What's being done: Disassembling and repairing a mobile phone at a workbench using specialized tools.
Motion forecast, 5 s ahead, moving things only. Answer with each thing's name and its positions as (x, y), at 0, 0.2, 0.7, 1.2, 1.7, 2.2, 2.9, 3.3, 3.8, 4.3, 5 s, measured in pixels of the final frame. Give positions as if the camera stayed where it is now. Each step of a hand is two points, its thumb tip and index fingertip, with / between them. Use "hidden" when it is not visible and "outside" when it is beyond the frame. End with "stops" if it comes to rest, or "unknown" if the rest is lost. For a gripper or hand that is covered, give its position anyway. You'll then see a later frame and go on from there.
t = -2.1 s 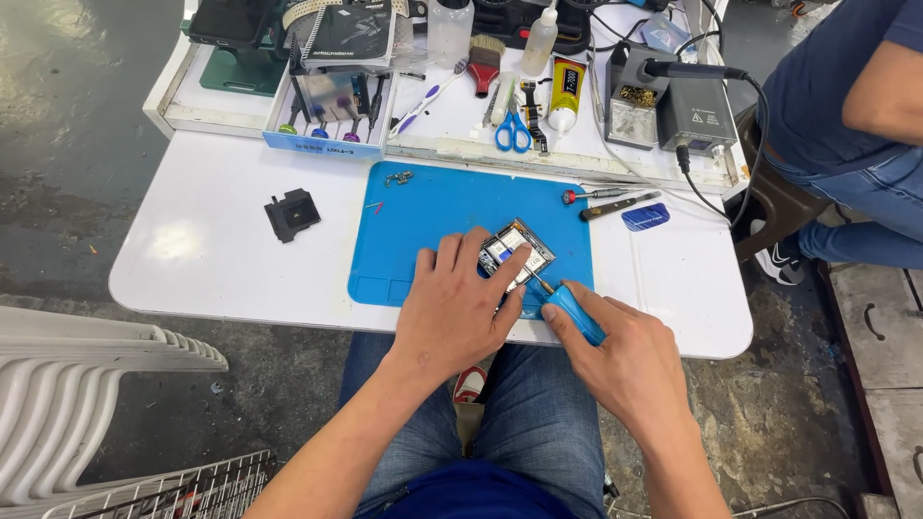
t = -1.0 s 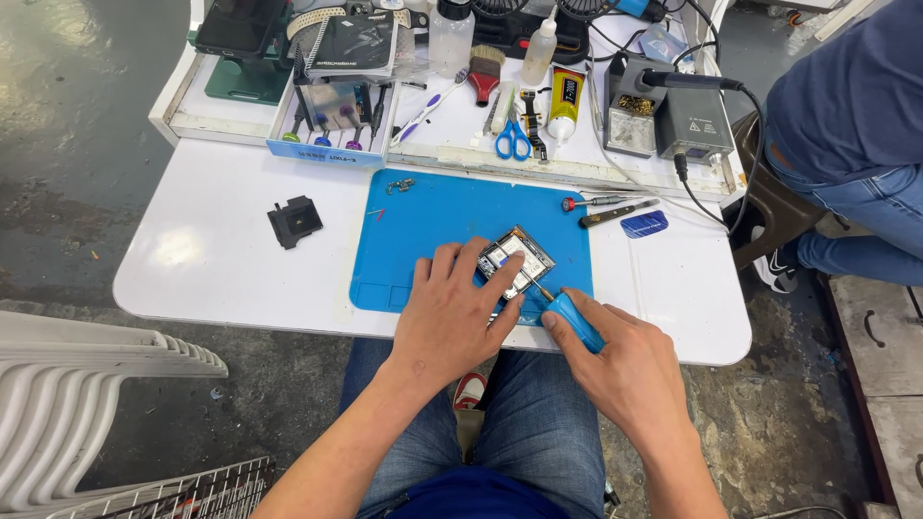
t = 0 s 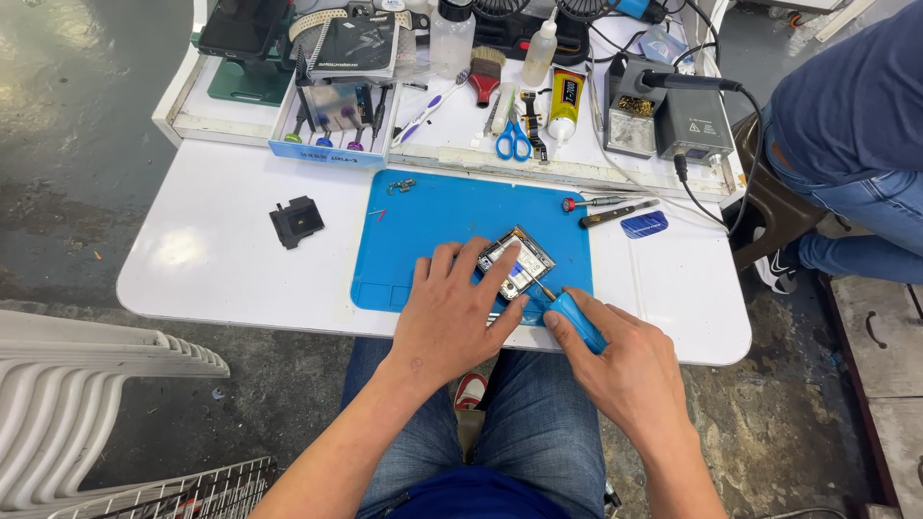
opened foldable phone: (516, 262) (516, 264) (519, 264) (525, 267) (539, 254) (516, 278) (532, 295) (536, 300) (552, 303) (569, 305) (552, 321)
blue rotary glue remover tool: (570, 316) (576, 312) (587, 309) (603, 299) (618, 298) (618, 297) (605, 317) (615, 313) (658, 276) (647, 261) (623, 261)
left hand: (524, 301)/(515, 247) (495, 253)/(491, 234) (500, 233)/(486, 235) (437, 332)/(428, 304) (553, 277)/(520, 230) (514, 286)/(508, 239) (503, 281)/(538, 261) (501, 283)/(540, 265) (505, 310)/(559, 313) (536, 356)/(549, 305) (523, 377)/(546, 318)
right hand: (554, 322)/(566, 289) (558, 318)/(574, 289) (573, 311)/(581, 289) (604, 291)/(597, 294) (630, 283)/(599, 296) (606, 302)/(598, 313) (544, 337)/(576, 309) (548, 339)/(594, 316) (637, 259)/(632, 279) (623, 243)/(613, 272) (598, 240)/(598, 260)

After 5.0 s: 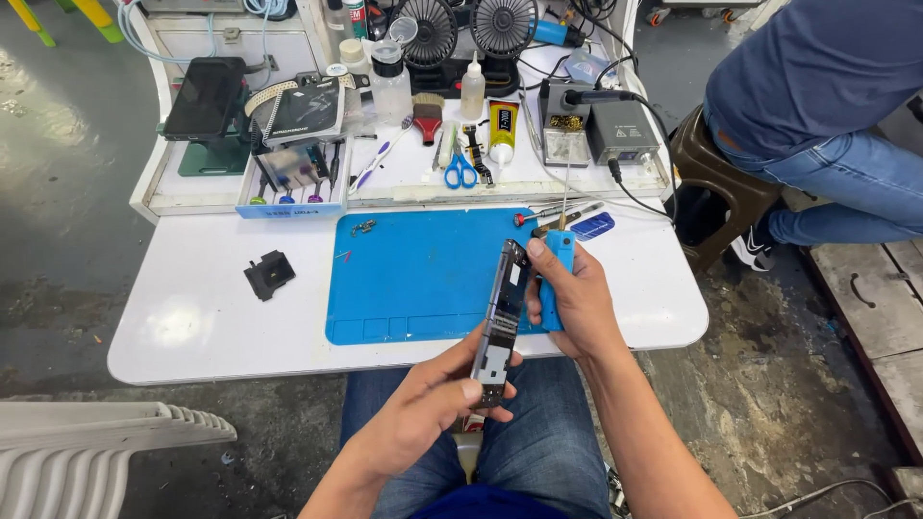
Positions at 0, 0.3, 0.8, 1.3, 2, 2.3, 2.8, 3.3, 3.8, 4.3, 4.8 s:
opened foldable phone: (500, 324) (490, 316) (501, 307) (505, 310) (498, 311) (500, 313) (499, 304) (503, 308) stops
blue rotary glue remover tool: (557, 259) (567, 252) (589, 269) (592, 267) (587, 268) (586, 269) (582, 264) (584, 270) stops
left hand: (475, 379)/(496, 322) (446, 352)/(491, 315) (494, 367)/(481, 311) (499, 370)/(480, 316) (494, 370)/(475, 324) (494, 372)/(475, 325) (496, 357)/(476, 317) (496, 354)/(479, 316) (498, 360)/(481, 316) stops
right hand: (531, 244)/(537, 262) (538, 239)/(540, 251) (574, 249)/(557, 259) (573, 248)/(565, 255) (568, 249)/(558, 256) (566, 253)/(556, 256) (560, 247)/(543, 256) (564, 255)/(556, 268) stops

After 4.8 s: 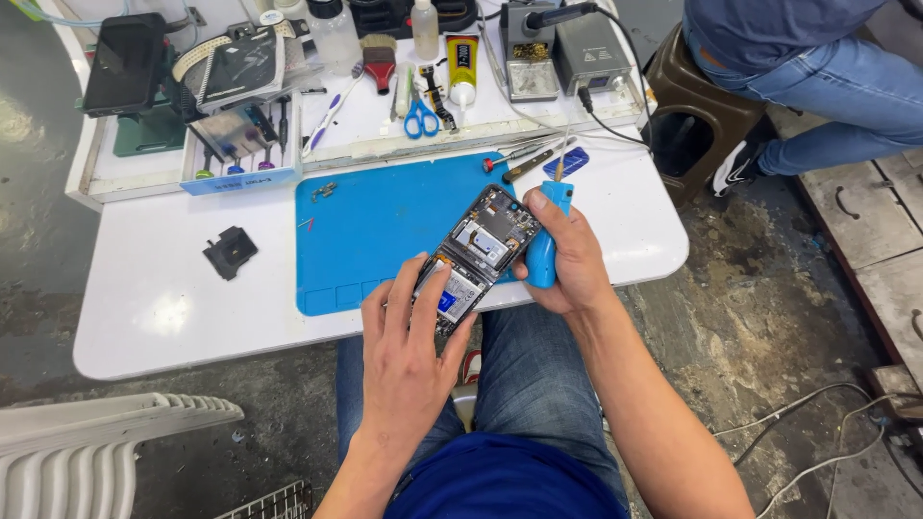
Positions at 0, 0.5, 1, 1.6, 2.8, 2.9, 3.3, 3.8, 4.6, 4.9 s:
blue rotary glue remover tool: (549, 215) (552, 217) (549, 215) (549, 217) (558, 219) (558, 220) (565, 228) (563, 219) (557, 220) (551, 225)
left hand: (473, 314)/(445, 271) (470, 315)/(445, 272) (468, 318)/(407, 261) (460, 317)/(391, 259) (471, 323)/(413, 265) (468, 324)/(413, 264) (464, 319)/(425, 258) (463, 312)/(415, 239) stops
right hand: (531, 197)/(517, 209) (533, 198)/(516, 215) (528, 198)/(511, 209) (524, 204)/(524, 213) (528, 211)/(536, 210) (529, 212)/(534, 213) (533, 219)/(538, 226) (527, 211)/(532, 222) (522, 210)/(526, 222) (516, 216)/(521, 227)

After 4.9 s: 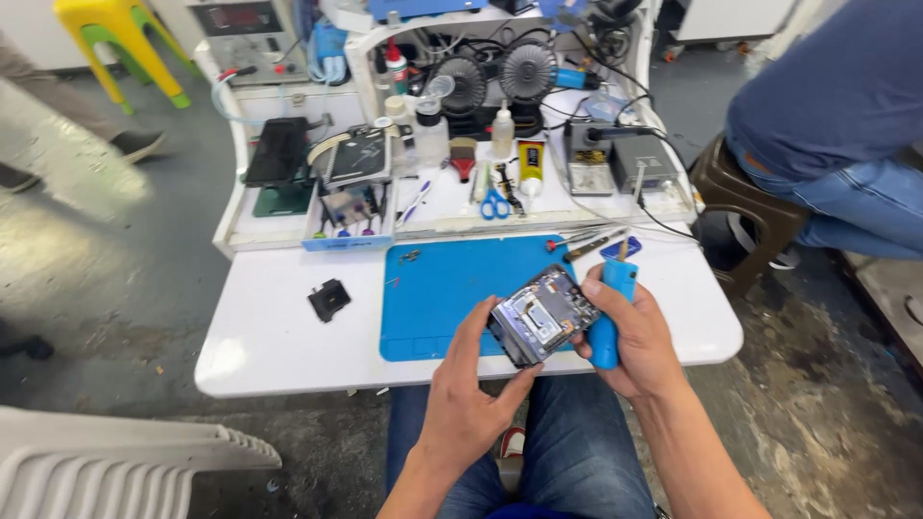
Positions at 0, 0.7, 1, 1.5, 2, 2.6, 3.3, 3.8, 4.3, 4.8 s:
opened foldable phone: (541, 316) (494, 355) (464, 323) (501, 299) stops
blue rotary glue remover tool: (614, 294) (604, 327) (611, 311) (607, 299) (613, 291) (604, 300) (597, 327) (588, 337) (574, 330) (567, 322)
left hand: (531, 369)/(494, 299) (505, 385)/(473, 316) (427, 316)/(473, 306) (498, 308)/(493, 271) (518, 325)/(487, 274) (523, 328)/(486, 277) (519, 332)/(481, 277) (525, 334)/(480, 275) (521, 333)/(475, 272) (518, 331)/(472, 269)
right hand: (584, 284)/(587, 294) (573, 319)/(575, 331) (594, 301)/(581, 301) (589, 290)/(586, 303) (599, 288)/(596, 291) (588, 300)/(593, 299) (578, 332)/(583, 318) (568, 345)/(575, 319) (557, 337)/(564, 314) (551, 330)/(559, 308)

